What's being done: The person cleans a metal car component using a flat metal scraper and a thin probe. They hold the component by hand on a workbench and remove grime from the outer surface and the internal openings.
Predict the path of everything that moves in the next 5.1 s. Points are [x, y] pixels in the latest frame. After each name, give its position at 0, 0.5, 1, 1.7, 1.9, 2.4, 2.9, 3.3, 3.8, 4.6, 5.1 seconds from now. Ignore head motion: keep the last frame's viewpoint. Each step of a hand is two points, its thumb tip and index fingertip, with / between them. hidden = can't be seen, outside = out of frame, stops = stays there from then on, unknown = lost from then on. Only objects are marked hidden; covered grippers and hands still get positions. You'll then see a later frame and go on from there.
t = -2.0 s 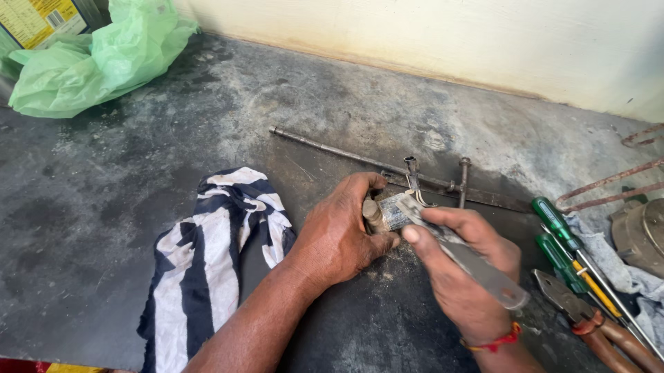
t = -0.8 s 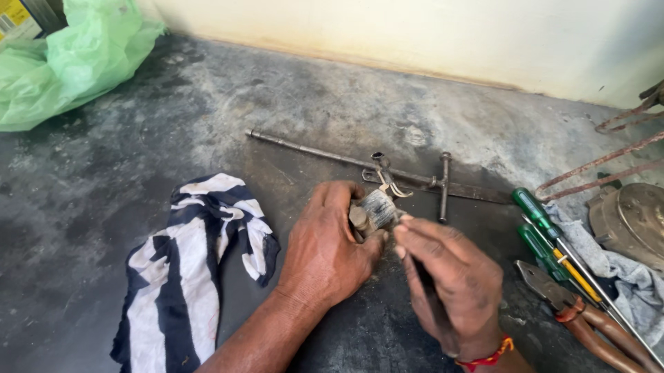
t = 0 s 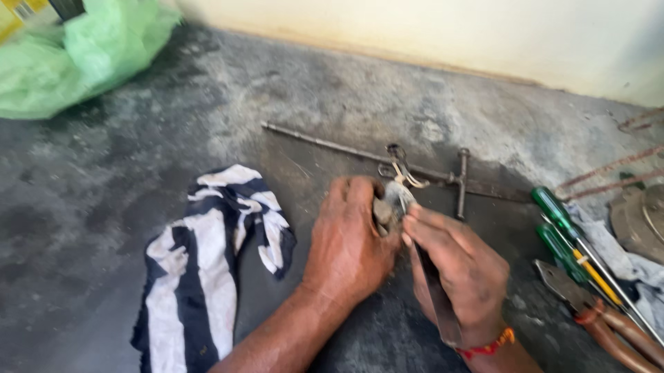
flat metal scraper blade: [430, 275] [432, 278] [431, 273] [441, 258] [432, 274] [432, 279] [435, 271] [432, 281] [430, 268] [453, 263] [459, 260]
right hand: [406, 239]/[408, 225] [411, 229]/[411, 218] [405, 223]/[409, 211] [414, 222]/[419, 209] [404, 233]/[408, 220] [400, 223]/[404, 211] [408, 220]/[412, 210] [407, 234]/[408, 224] [411, 224]/[411, 214] [426, 230]/[425, 215] [426, 225]/[426, 214]

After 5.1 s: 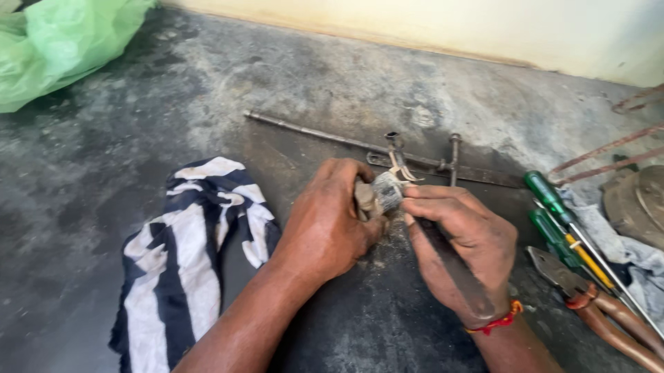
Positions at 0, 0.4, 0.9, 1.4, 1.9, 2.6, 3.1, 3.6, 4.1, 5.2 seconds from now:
flat metal scraper blade: [447, 254] [450, 255] [448, 254] [448, 259] [444, 254] [503, 197] [491, 190] [492, 192] [491, 195] [462, 180]
right hand: [413, 219]/[413, 207] [412, 217]/[411, 204] [412, 220]/[412, 208] [405, 216]/[405, 205] [406, 221]/[405, 211] [445, 195]/[440, 195] [438, 191]/[435, 186] [436, 191]/[432, 189] [427, 198]/[420, 197] [404, 183]/[403, 171]

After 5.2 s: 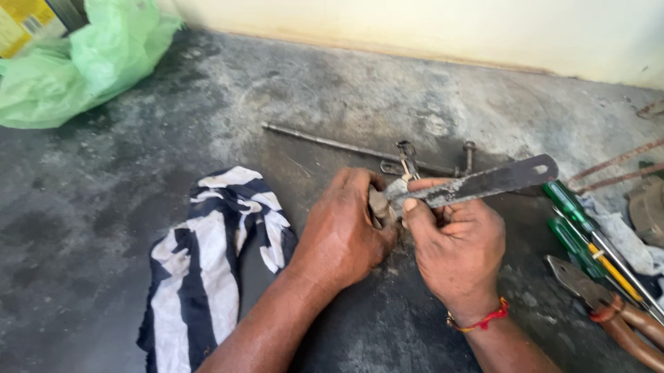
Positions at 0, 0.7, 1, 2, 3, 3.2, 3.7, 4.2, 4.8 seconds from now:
flat metal scraper blade: [475, 185] [481, 201] [468, 181] [503, 185] [501, 205] [491, 206] [518, 211] [498, 207] [507, 208]
left hand: [390, 225]/[376, 183] [392, 223]/[377, 179] [390, 223]/[376, 176] [391, 222]/[375, 179] [400, 237]/[385, 167] [386, 228]/[373, 149] [385, 232]/[377, 154] [388, 223]/[377, 165] [384, 222]/[379, 168]
right hand: [416, 188]/[416, 177] [416, 199]/[417, 188] [410, 196]/[406, 191] [436, 192]/[433, 186] [430, 199]/[432, 186] [431, 199]/[430, 192] [444, 198]/[445, 187] [435, 197]/[432, 184] [437, 193]/[435, 181]

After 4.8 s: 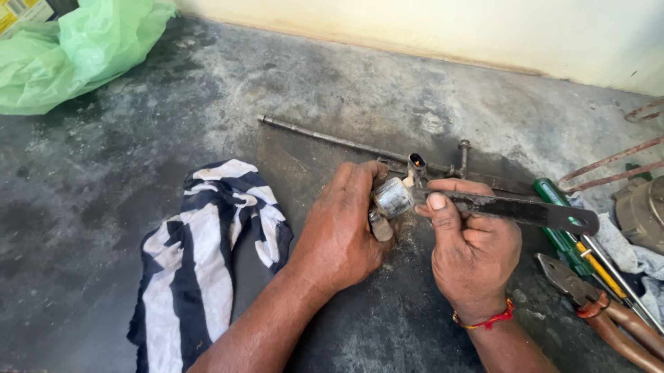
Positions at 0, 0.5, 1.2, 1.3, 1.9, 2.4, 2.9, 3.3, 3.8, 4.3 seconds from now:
flat metal scraper blade: [505, 209] [492, 211] [506, 190] [487, 209] [477, 208] [459, 196] [458, 196] [470, 207] [496, 220] [497, 232]
right hand: [437, 193]/[436, 182] [427, 199]/[424, 194] [431, 192]/[428, 187] [419, 197]/[417, 189] [415, 200]/[412, 192] [404, 199]/[403, 194] [399, 201]/[397, 190] [414, 201]/[411, 194] [432, 195]/[436, 190] [433, 210]/[439, 199]

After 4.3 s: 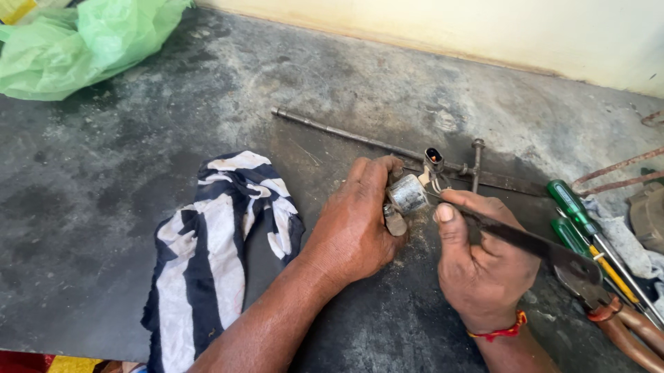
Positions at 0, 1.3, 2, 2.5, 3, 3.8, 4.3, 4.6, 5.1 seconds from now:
grimy metal car component with cylinder and connector: [405, 198] [406, 196] [413, 210] [412, 207] [418, 212] [416, 210] [411, 208] stops
flat metal scraper blade: [510, 234] [494, 221] [519, 207] [497, 210] [462, 269] stops
left hand: [403, 221]/[396, 163] [402, 226]/[394, 163] [426, 258]/[404, 184] [426, 258]/[402, 189] [427, 249]/[409, 190] [423, 249]/[402, 193] stops
right hand: [446, 210]/[452, 199] [439, 211]/[436, 202] [466, 200]/[465, 190] [455, 201]/[458, 193] [433, 237]/[441, 225] [433, 230]/[436, 218] [432, 223]/[439, 213] [434, 223]/[440, 214] [435, 233]/[441, 226]

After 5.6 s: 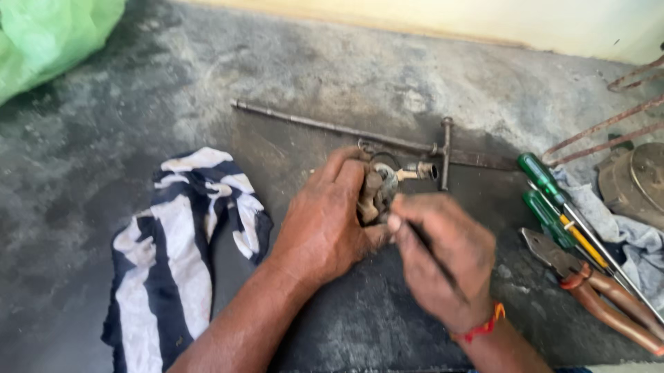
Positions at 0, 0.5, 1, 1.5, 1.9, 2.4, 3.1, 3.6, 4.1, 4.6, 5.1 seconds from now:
flat metal scraper blade: [431, 251] [435, 232] [431, 231] [463, 219] [467, 230] [450, 217] [453, 222] [450, 241] [460, 228] [503, 228] [425, 239]
left hand: [394, 230]/[365, 175] [392, 239]/[366, 177] [388, 247]/[366, 171] [380, 242]/[363, 183] [380, 241]/[370, 171] [377, 244]/[374, 163] [378, 243]/[374, 145] [381, 236]/[366, 144] [383, 240]/[372, 149] [386, 226]/[350, 152] [395, 231]/[364, 164]
right hand: [397, 222]/[402, 211] [403, 207]/[407, 198] [399, 208]/[401, 200] [414, 200]/[416, 193] [409, 205]/[415, 209] [404, 200]/[407, 193] [396, 219]/[397, 210] [406, 206]/[408, 198] [411, 199]/[414, 190] [436, 206]/[444, 188] [396, 206]/[403, 191]

